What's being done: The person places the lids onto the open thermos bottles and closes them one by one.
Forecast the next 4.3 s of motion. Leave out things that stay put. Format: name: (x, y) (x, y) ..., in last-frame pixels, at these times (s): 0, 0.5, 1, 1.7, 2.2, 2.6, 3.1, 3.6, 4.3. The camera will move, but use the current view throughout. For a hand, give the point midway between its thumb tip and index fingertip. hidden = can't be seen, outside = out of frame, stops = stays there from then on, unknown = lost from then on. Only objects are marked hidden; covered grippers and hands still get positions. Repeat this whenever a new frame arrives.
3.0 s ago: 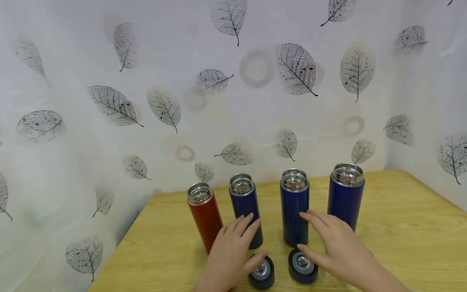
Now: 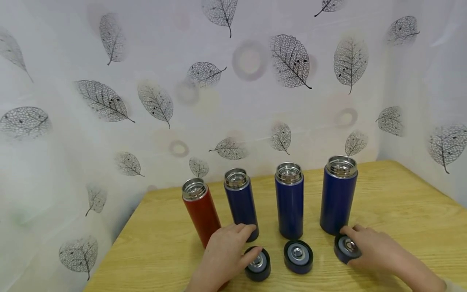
blue thermos lid: (349, 249) (348, 249) (354, 237) (380, 198) (382, 180) (393, 177) (395, 172) (390, 170) (398, 171)
wide blue thermos bottle: (338, 196) (338, 196) (338, 196) (338, 196) (338, 196) (338, 196) (340, 197) (338, 196) (346, 211)
left hand: (259, 239) (268, 240) (285, 233) (317, 207) (332, 196) (344, 184) (341, 183) (333, 189) (340, 199)
right hand: (344, 249) (343, 249) (349, 238) (373, 196) (376, 178) (384, 177) (387, 167) (382, 166) (384, 164)

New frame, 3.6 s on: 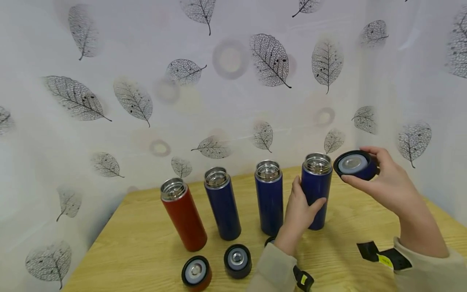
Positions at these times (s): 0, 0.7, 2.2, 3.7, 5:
blue thermos lid: (355, 166) (360, 167) (325, 182) (322, 185) (323, 185)
wide blue thermos bottle: (315, 192) (321, 206) (321, 220) (318, 224) (319, 224)
left hand: (311, 185) (317, 195) (323, 190) (323, 193) (325, 194)
right hand: (354, 162) (356, 160) (319, 178) (314, 183) (317, 176)

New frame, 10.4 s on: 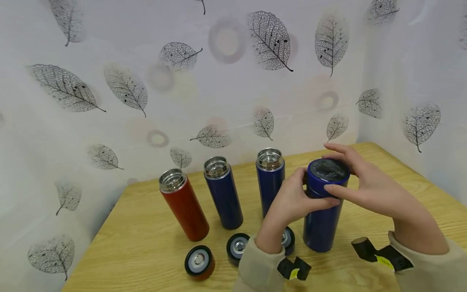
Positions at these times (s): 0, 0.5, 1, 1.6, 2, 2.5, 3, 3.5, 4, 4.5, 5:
blue thermos lid: (328, 174) (328, 176) (329, 175) (329, 176) (328, 176) (329, 176) (328, 176) (327, 177) (329, 176) (329, 159) (326, 150)
wide blue thermos bottle: (323, 213) (323, 214) (323, 214) (323, 215) (323, 215) (323, 214) (323, 215) (323, 215) (324, 215) (324, 196) (323, 186)
left hand: (328, 184) (329, 185) (328, 185) (329, 184) (327, 185) (327, 187) (327, 188) (326, 188) (326, 189) (315, 183) (317, 186)
right hand: (325, 167) (321, 168) (322, 168) (322, 168) (318, 170) (321, 172) (318, 173) (317, 171) (326, 178) (328, 159) (330, 150)

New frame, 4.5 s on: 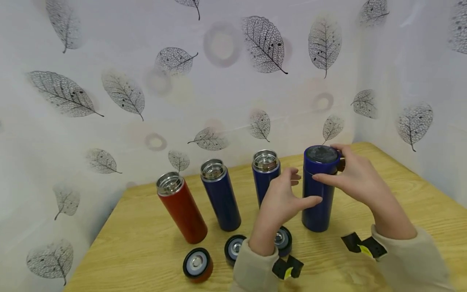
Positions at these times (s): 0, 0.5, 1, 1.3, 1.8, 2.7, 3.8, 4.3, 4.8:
left hand: (310, 183) (311, 186) (310, 185) (308, 184) (290, 190) (260, 203) (256, 202) stops
right hand: (322, 160) (324, 151) (328, 150) (335, 147) (301, 170) (280, 193) (268, 208) (268, 227) (268, 240)

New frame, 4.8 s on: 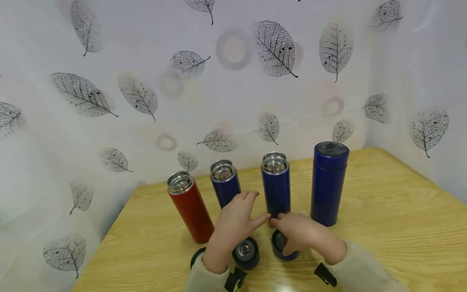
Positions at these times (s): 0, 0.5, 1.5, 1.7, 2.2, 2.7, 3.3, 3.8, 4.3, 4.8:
blue thermos lid: (284, 244) (282, 245) (280, 243) (280, 240) (283, 226) (305, 205) (298, 191) (302, 184) (304, 176) (304, 166)
slim blue thermos bottle: (277, 190) (277, 190) (277, 190) (277, 190) (277, 190) (277, 190) (277, 190) (276, 189) (276, 190) (279, 202)
left hand: (264, 205) (263, 205) (265, 207) (266, 207) (265, 207) (262, 198) (269, 183) (270, 178) (270, 176) (278, 187)
right hand: (276, 242) (278, 248) (278, 247) (276, 243) (279, 229) (298, 207) (291, 194) (294, 183) (294, 173) (304, 162)

